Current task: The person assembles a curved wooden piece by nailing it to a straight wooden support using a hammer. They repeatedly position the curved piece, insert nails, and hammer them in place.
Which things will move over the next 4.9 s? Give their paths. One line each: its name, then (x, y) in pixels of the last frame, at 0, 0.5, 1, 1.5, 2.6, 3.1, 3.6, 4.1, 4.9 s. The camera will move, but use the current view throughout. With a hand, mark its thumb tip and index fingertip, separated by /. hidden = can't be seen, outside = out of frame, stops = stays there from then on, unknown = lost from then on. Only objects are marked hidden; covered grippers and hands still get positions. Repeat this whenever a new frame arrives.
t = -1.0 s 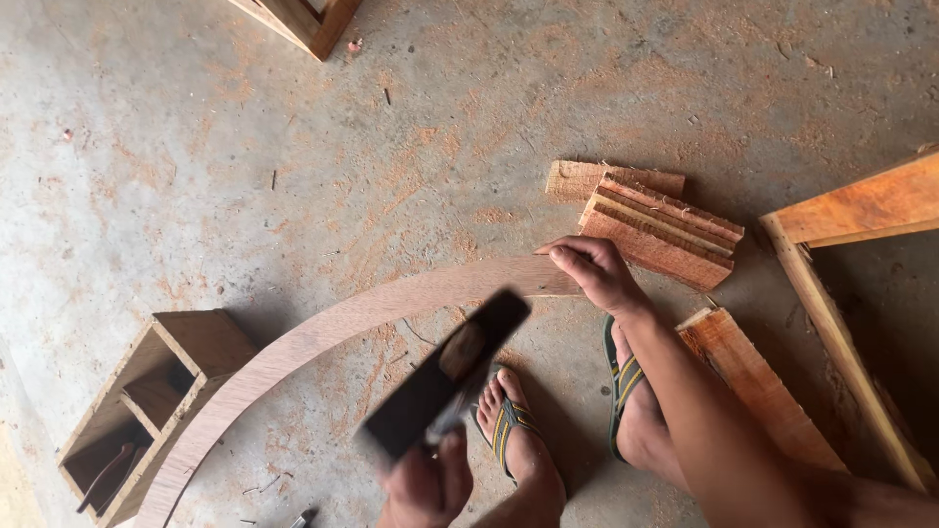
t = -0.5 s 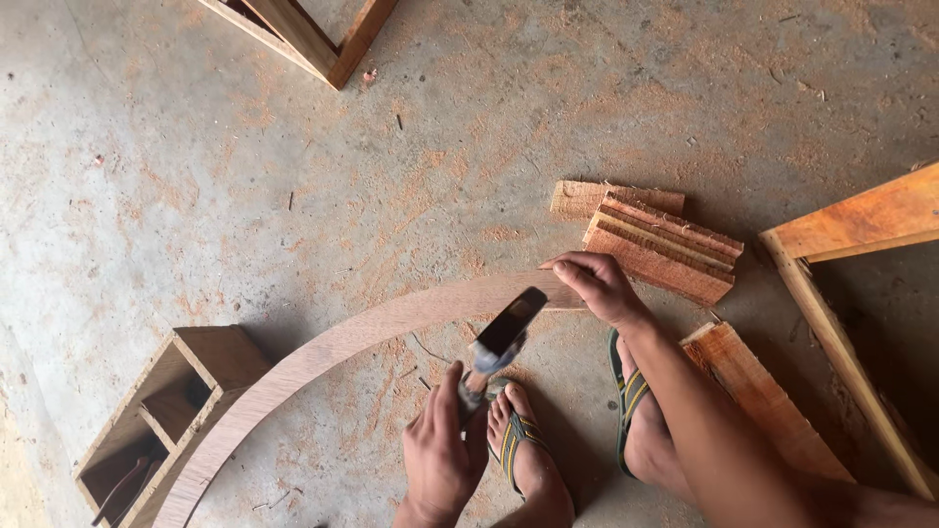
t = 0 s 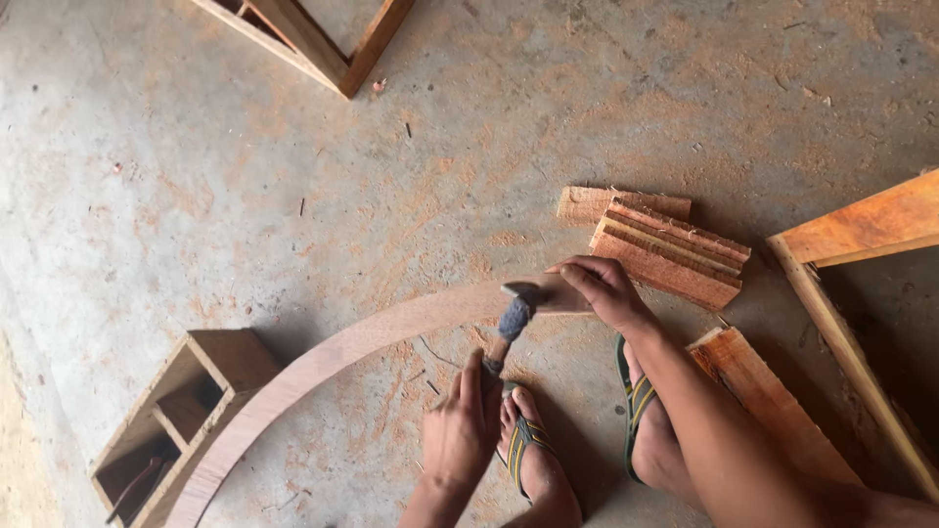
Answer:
hammer: (503, 340) (488, 356) (525, 337) (543, 324) (530, 326) (546, 350) (527, 357) (547, 376) (432, 425)
curved wooden piece with support: (352, 343) (344, 337) (372, 324) (377, 315) (364, 317) (376, 321) (371, 315) (368, 341) (355, 339)
left hand: (490, 388)/(472, 349) (489, 390)/(463, 357) (508, 386)/(485, 346) (517, 387)/(496, 344) (505, 383)/(487, 344) (523, 383)/(509, 348) (521, 388)/(500, 344) (517, 382)/(502, 346) (445, 441)/(426, 429)
right hand: (565, 266)/(550, 270) (565, 266)/(551, 272) (573, 251)/(554, 261) (574, 252)/(553, 262) (574, 256)/(554, 262) (581, 256)/(561, 266) stops

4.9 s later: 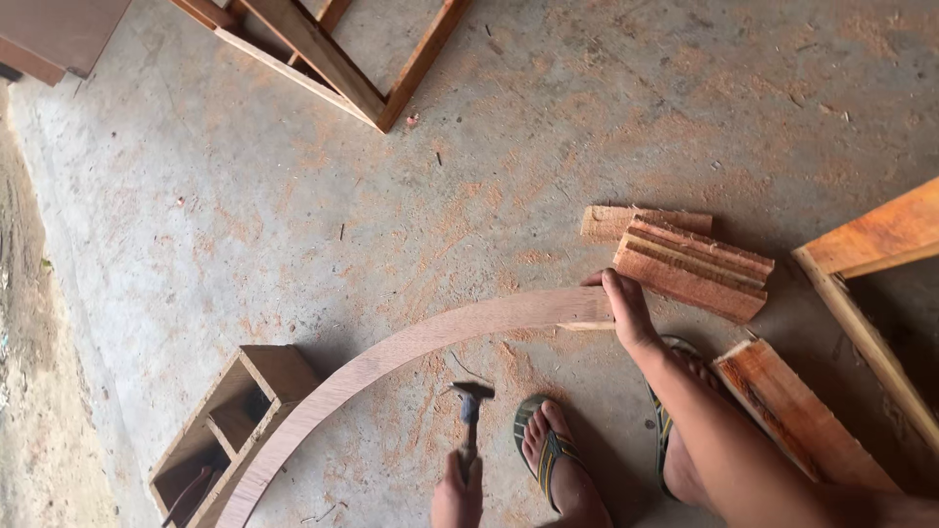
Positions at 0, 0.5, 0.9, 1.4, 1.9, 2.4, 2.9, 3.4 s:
hammer: (469, 433) (434, 439) stops
curved wooden piece with support: (396, 349) (371, 355) (366, 342) (331, 357) (322, 335) (373, 322) (380, 329) (372, 341)
left hand: (481, 454)/(462, 443) (588, 337)/(581, 274) (560, 332)/(554, 271) (523, 368)/(525, 287) (524, 323)/(514, 257) (556, 306)/(547, 249) (343, 398)/(287, 361) (285, 444)/(251, 420)
right hand: (613, 275)/(589, 288) (614, 289)/(593, 291) (591, 322)/(576, 312) (566, 353)/(549, 329) (570, 315)/(560, 305) (573, 307)/(576, 298) (573, 310)/(572, 297) (642, 255)/(637, 246)

